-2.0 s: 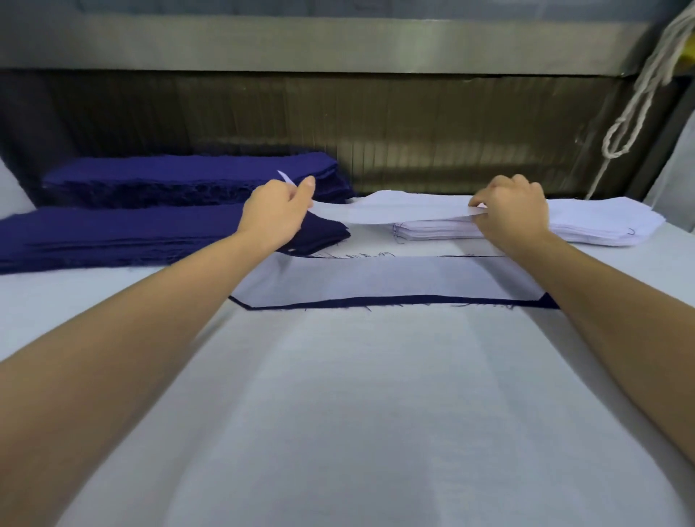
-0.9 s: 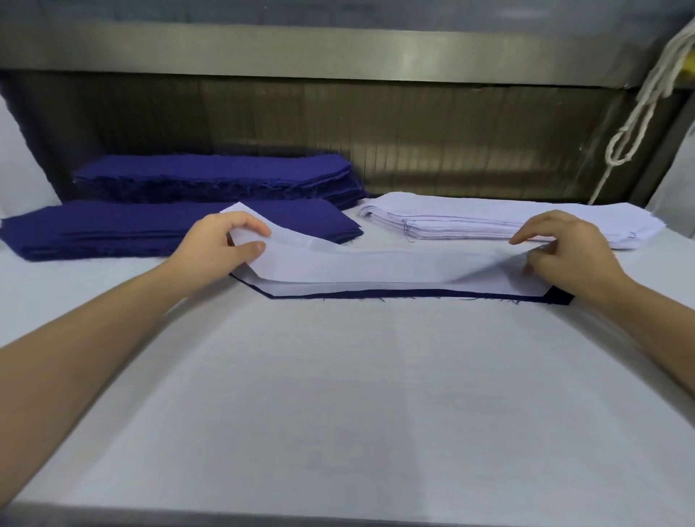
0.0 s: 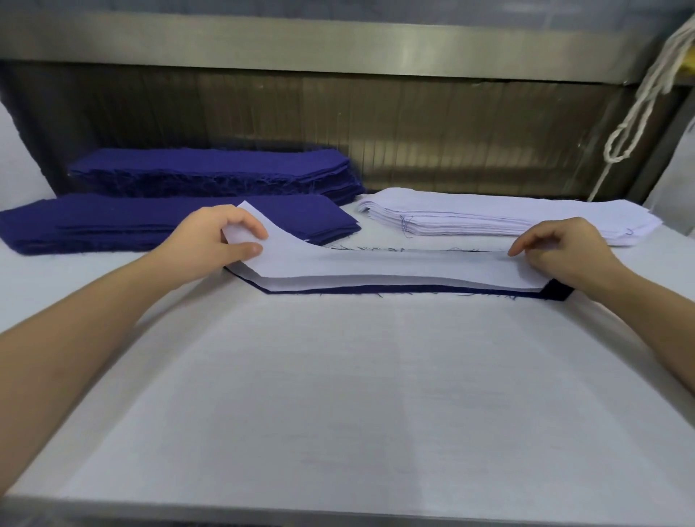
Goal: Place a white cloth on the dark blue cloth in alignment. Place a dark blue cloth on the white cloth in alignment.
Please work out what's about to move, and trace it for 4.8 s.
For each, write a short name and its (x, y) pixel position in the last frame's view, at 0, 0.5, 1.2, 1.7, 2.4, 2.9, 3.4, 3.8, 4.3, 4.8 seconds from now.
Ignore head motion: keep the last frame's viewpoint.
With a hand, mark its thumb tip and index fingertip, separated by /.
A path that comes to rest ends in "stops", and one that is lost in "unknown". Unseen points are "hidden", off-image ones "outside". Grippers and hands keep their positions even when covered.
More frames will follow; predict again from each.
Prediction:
white cloth strip: (393, 264) (394, 269) (394, 267) (394, 268) (394, 268) (384, 278) stops
dark blue cloth strip: (213, 161) (213, 161) (213, 161) (213, 161) (213, 161) (213, 161) (213, 161) (203, 153) (197, 152) (200, 144)
left hand: (260, 246)/(265, 237) (260, 255)/(263, 242) (260, 256)/(267, 244) (259, 262)/(267, 249) (238, 243)/(260, 243) (247, 209)/(259, 208) (258, 172)/(257, 156) (254, 167)/(258, 162) (254, 170)/(253, 154) (239, 157)/(235, 133)
right hand: (537, 251)/(512, 254) (528, 257)/(509, 254) (538, 247)/(515, 247) (533, 256)/(513, 255) (542, 251)/(531, 258) (453, 230)/(441, 225) (327, 168)/(317, 152) (308, 167)/(301, 164) (297, 161)/(299, 162) (298, 143)/(297, 146)

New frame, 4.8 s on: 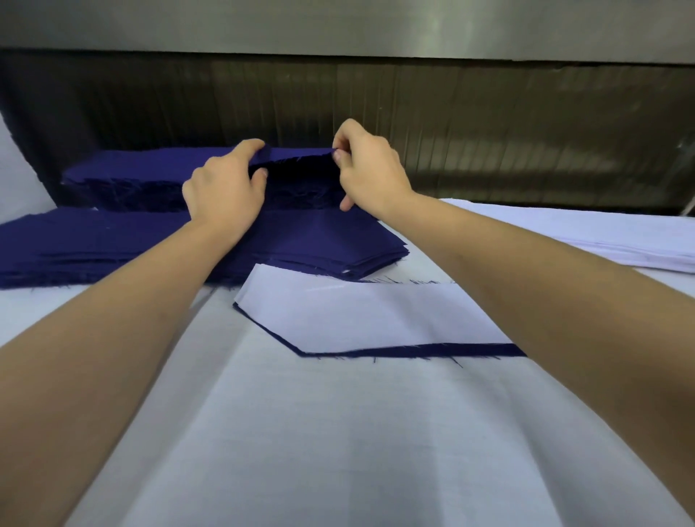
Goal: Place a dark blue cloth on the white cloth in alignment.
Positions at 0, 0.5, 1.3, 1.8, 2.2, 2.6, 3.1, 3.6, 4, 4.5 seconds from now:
dark blue cloth strip: (211, 156) (285, 165) (421, 246) (454, 273) (465, 292) (476, 316) (475, 319) (476, 318) (472, 317) (465, 313)
left hand: (261, 163)/(256, 133) (253, 184)/(263, 162) (272, 213)/(278, 203) (277, 215)/(289, 199) (284, 240)/(291, 218) (284, 270)/(292, 256) (290, 284)/(303, 266) (290, 294)/(302, 270) (290, 299)/(304, 267) (282, 287)/(303, 260)
right hand: (335, 146)/(334, 150) (464, 169)/(463, 177) (593, 231)/(592, 255) (616, 276)/(605, 273) (635, 276)/(622, 282) (645, 294)/(633, 301) (644, 306)/(629, 296) (657, 302)/(633, 293) (659, 312)/(624, 299) (640, 298)/(626, 286)

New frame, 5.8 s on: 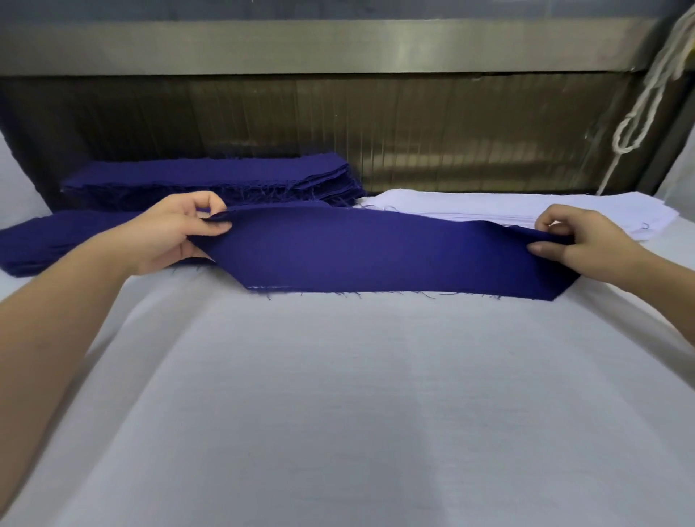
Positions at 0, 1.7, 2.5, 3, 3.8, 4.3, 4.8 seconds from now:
dark blue cloth strip: (386, 251) (195, 214) stops
dark blue cloth strip: (208, 173) (208, 173) (215, 171) (213, 166) (213, 162) (221, 162) (295, 189)
left hand: (230, 227)/(222, 215) (55, 196)/(2, 201) (191, 177)/(191, 161) (189, 170)/(191, 167) (198, 167)/(194, 165) (215, 171)/(214, 162) (254, 198)/(263, 178)
right hand: (528, 246)/(542, 241) (324, 208)/(333, 183) (302, 169)/(289, 165) (290, 168)/(292, 164) (286, 164)/(281, 169) (303, 142)/(304, 140) (420, 188)/(423, 187)

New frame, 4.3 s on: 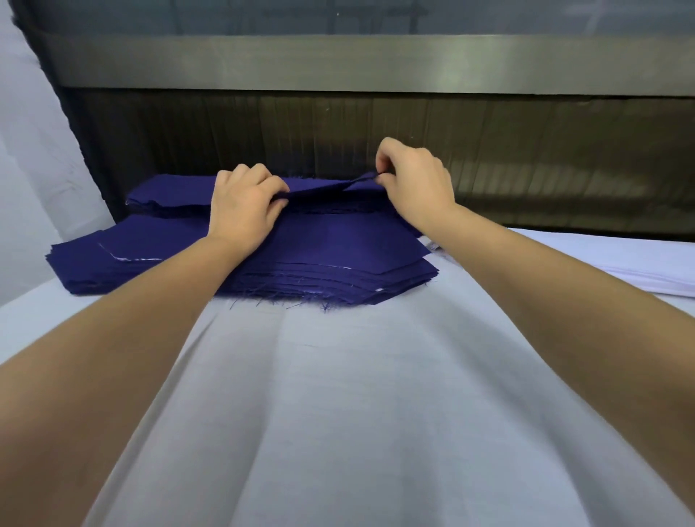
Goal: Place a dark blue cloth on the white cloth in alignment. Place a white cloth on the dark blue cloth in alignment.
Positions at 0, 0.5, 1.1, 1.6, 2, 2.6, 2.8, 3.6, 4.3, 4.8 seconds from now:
dark blue cloth strip: (291, 186) (370, 221) (477, 292) (487, 319) (507, 328) (514, 329) (515, 328) (519, 339) stops
white cloth strip: (597, 250) (597, 250) (597, 250) (597, 250) (597, 250) (597, 250) (597, 250) (652, 255) (653, 251) (641, 243)
left hand: (281, 194)/(280, 184) (320, 226)/(332, 205) (387, 284)/(380, 276) (407, 311)/(401, 308) (408, 305)/(423, 278) (436, 316)/(427, 288) (440, 314)/(432, 290) (457, 279)/(446, 273) (475, 207)/(471, 219) (461, 175)/(457, 193)
right hand: (381, 168)/(383, 166) (521, 231)/(523, 229) (647, 309)/(639, 310) (603, 312)/(627, 335) (652, 328)/(673, 341) (521, 264)/(516, 238) (481, 244)/(485, 236) (492, 230)/(489, 233) (502, 226)/(489, 220) (512, 236)/(492, 213)

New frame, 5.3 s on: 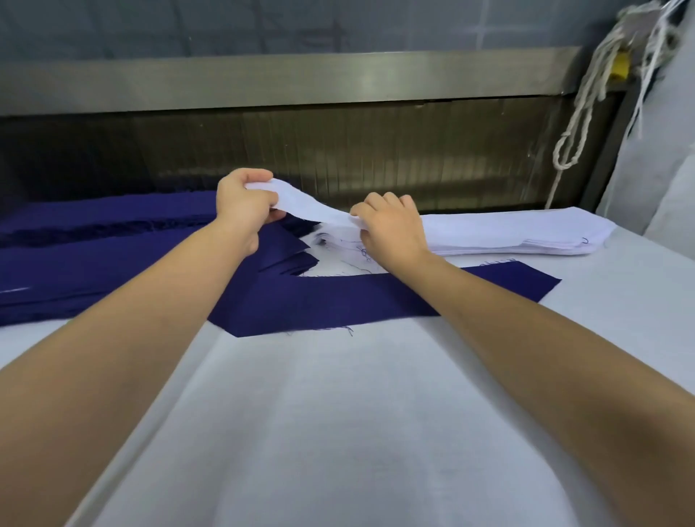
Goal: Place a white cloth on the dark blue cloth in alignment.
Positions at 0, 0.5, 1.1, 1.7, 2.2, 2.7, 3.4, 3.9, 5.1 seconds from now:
white cloth strip: (358, 222) (350, 242) (358, 286) (365, 286) (368, 292) (376, 296) stops
left hand: (271, 199)/(270, 175) (232, 238)/(233, 220) (224, 276)/(232, 259) (235, 280)/(235, 264) (243, 299)/(249, 280) (250, 305)/(259, 290) (245, 312)/(257, 297) (242, 312)/(253, 308) (304, 239)/(308, 241)
right hand: (370, 220)/(355, 207) (488, 235)/(476, 228) (498, 263)/(477, 250) (519, 261)/(487, 263) (507, 275)/(487, 276) (524, 277)/(499, 279) (535, 277)/(499, 278) (527, 273)/(504, 278) (365, 235)/(364, 226)

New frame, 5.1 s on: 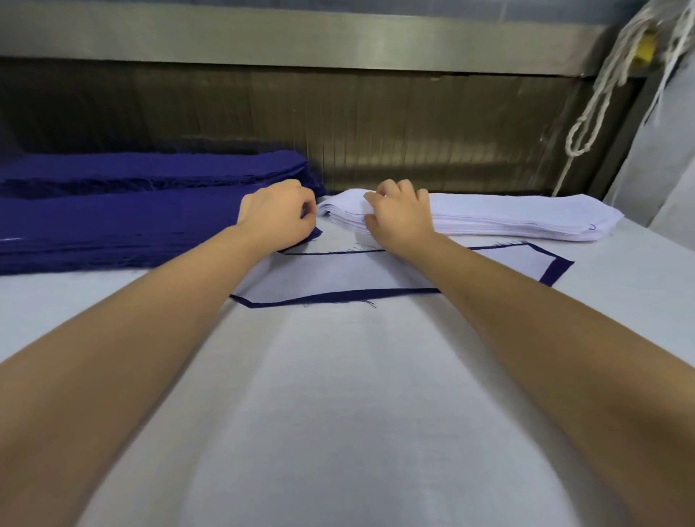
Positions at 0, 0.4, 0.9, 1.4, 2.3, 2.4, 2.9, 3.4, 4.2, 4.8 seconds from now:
white cloth strip: (465, 206) (468, 206) (465, 207) (459, 205) (399, 203) (392, 205) (368, 245) (370, 265) stops
left hand: (309, 208)/(313, 211) (328, 208)/(334, 190) (340, 212)/(352, 177) (339, 213)/(337, 183) (307, 204)/(316, 180) (294, 208)/(304, 185) (244, 231)/(252, 207) (228, 248)/(237, 236) (231, 255)/(241, 243) (235, 266)/(246, 252)
right hand: (371, 208)/(370, 200) (375, 196)/(366, 201) (366, 188)/(365, 190) (371, 194)/(370, 189) (428, 202)/(412, 187) (452, 196)/(436, 188) (498, 240)/(480, 236) (535, 257)/(511, 244) (539, 255)/(521, 241) (536, 261)/(516, 255)

